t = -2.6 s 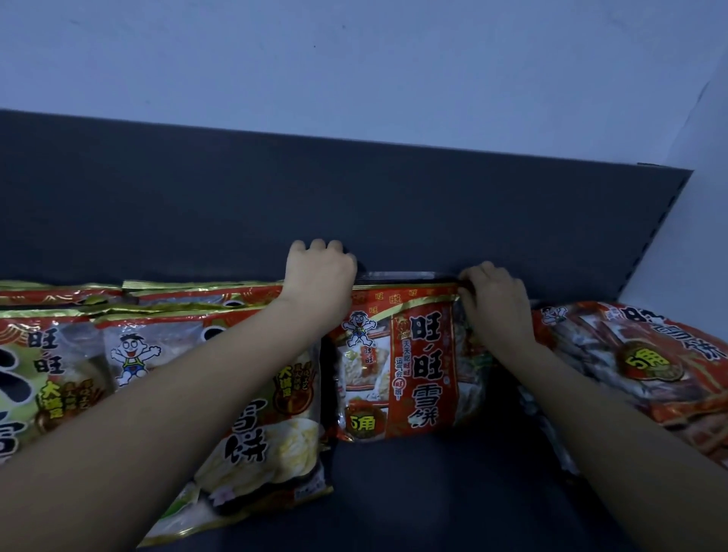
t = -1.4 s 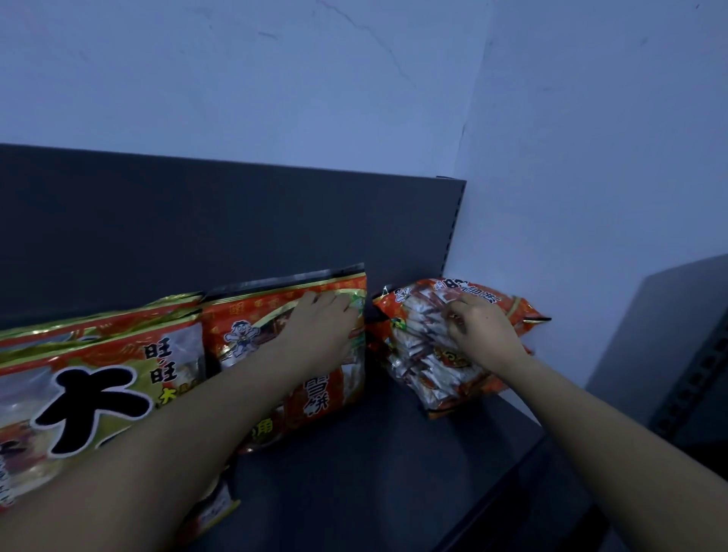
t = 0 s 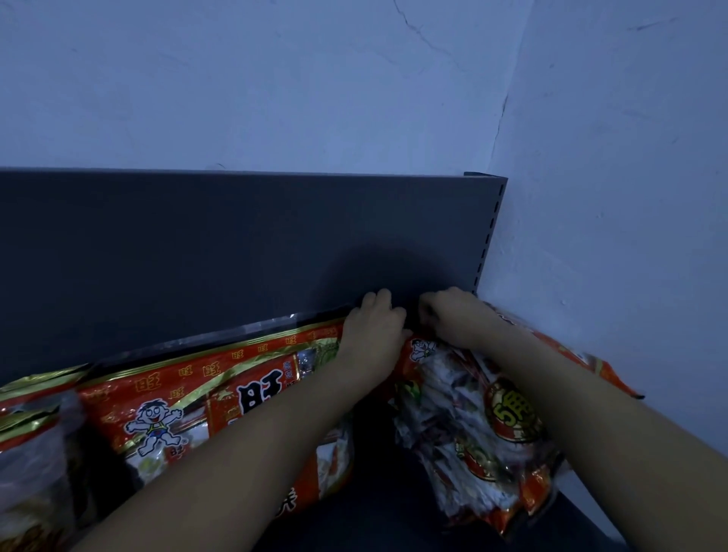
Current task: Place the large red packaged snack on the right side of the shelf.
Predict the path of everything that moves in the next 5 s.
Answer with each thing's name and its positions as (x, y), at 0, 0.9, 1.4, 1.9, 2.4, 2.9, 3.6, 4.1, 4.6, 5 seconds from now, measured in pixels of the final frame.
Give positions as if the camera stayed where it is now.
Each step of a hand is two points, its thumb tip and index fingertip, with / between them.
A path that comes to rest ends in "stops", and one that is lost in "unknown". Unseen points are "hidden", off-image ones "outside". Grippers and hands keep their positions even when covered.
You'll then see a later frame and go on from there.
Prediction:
red rice cracker bag: (495, 410) (490, 454) (348, 480) (234, 519) (256, 516) (248, 529) (246, 497) stops
red rice cracker bag: hidden hidden hidden hidden hidden hidden (549, 466) (535, 495) (551, 550) outside
left hand: (412, 322)/(398, 316) (384, 335)/(365, 350) (208, 346)/(179, 368) (99, 396)/(63, 415) (129, 406)/(121, 407) (342, 393)/(338, 377) (446, 378)/(422, 364) (439, 355)/(439, 362) (485, 370)/(476, 379) (356, 449)/(342, 462)
right hand: (430, 313)/(423, 317) (468, 290)/(467, 291) (393, 293)/(391, 302) (296, 338)/(300, 345) (305, 374)/(307, 366) (403, 352)/(409, 345) (485, 393)/(499, 397) (518, 398)/(534, 420) (562, 366)/(539, 351) (488, 410)/(476, 402)

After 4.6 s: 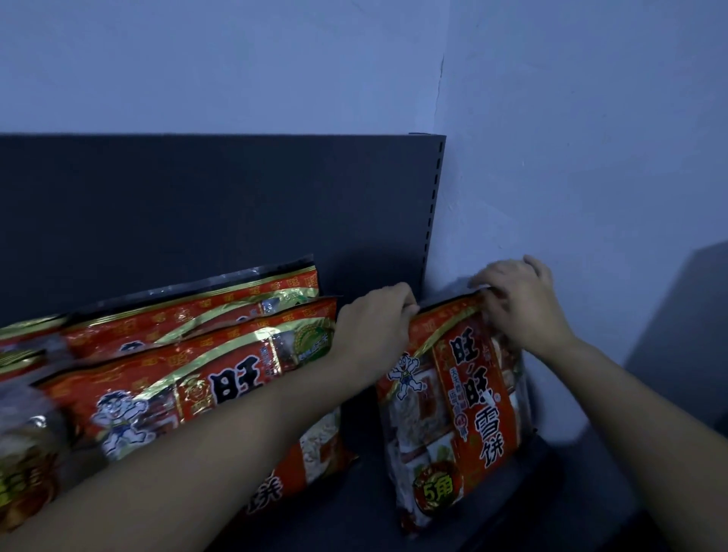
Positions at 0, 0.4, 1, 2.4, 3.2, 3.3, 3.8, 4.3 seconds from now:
red rice cracker bag: (455, 410) (338, 488) outside (99, 457) (99, 457) (99, 457) (99, 457) hidden
red rice cracker bag: hidden (423, 425) (423, 425) (424, 365) (440, 416) (442, 417) (429, 371) (406, 330)
left hand: (416, 294)/(412, 304) (300, 348)/(290, 361) outside (404, 353)/(381, 333) (374, 348)/(376, 353) (373, 345)/(377, 351) (369, 293)/(380, 303) (366, 250)/(367, 260)
right hand: (489, 292)/(472, 283) (420, 325)/(411, 320) (57, 428)/(70, 420) (425, 353)/(427, 335) (428, 400)/(442, 396) (439, 381)/(449, 377) (464, 270)/(458, 275) (472, 251)/(459, 253)

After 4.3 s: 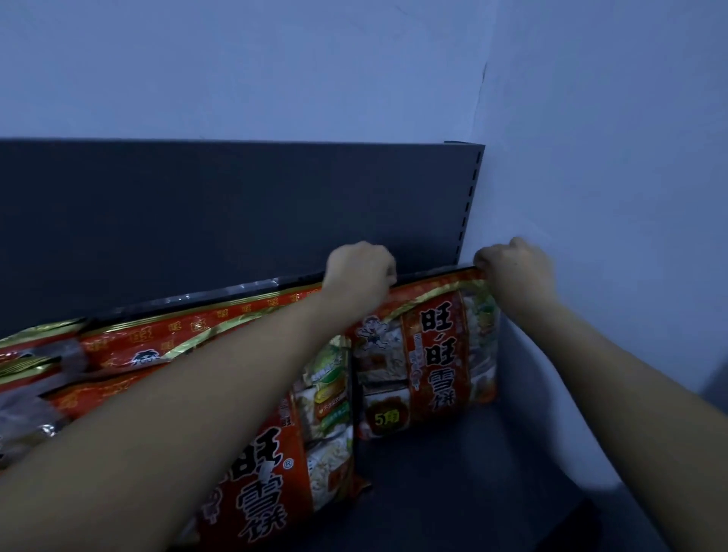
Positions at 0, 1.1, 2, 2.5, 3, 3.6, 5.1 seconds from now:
red rice cracker bag: hidden hidden outside outside outside (447, 402) (421, 381)
red rice cracker bag: (428, 351) (410, 338) (423, 316) stops
left hand: (390, 266)/(390, 275) (341, 273)/(349, 277) outside outside (96, 535)/outside (390, 325)/(379, 327) (321, 299)/(328, 297)
right hand: (506, 272)/(491, 273) (421, 264)/(422, 249) outside outside (306, 448)/(306, 440) (492, 302)/(487, 298) (434, 325)/(425, 285)

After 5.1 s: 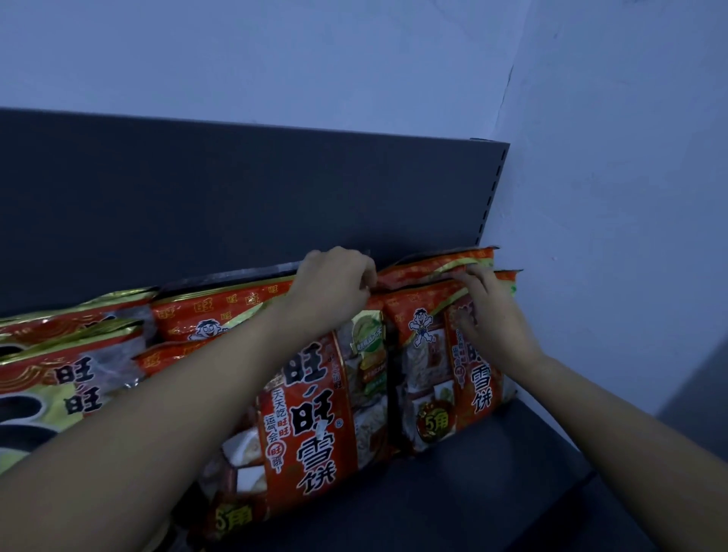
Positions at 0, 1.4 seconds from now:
red rice cracker bag: (449, 359) (355, 425)
left hand: (370, 278)/(375, 277) outside
right hand: (464, 307)/(456, 271) outside

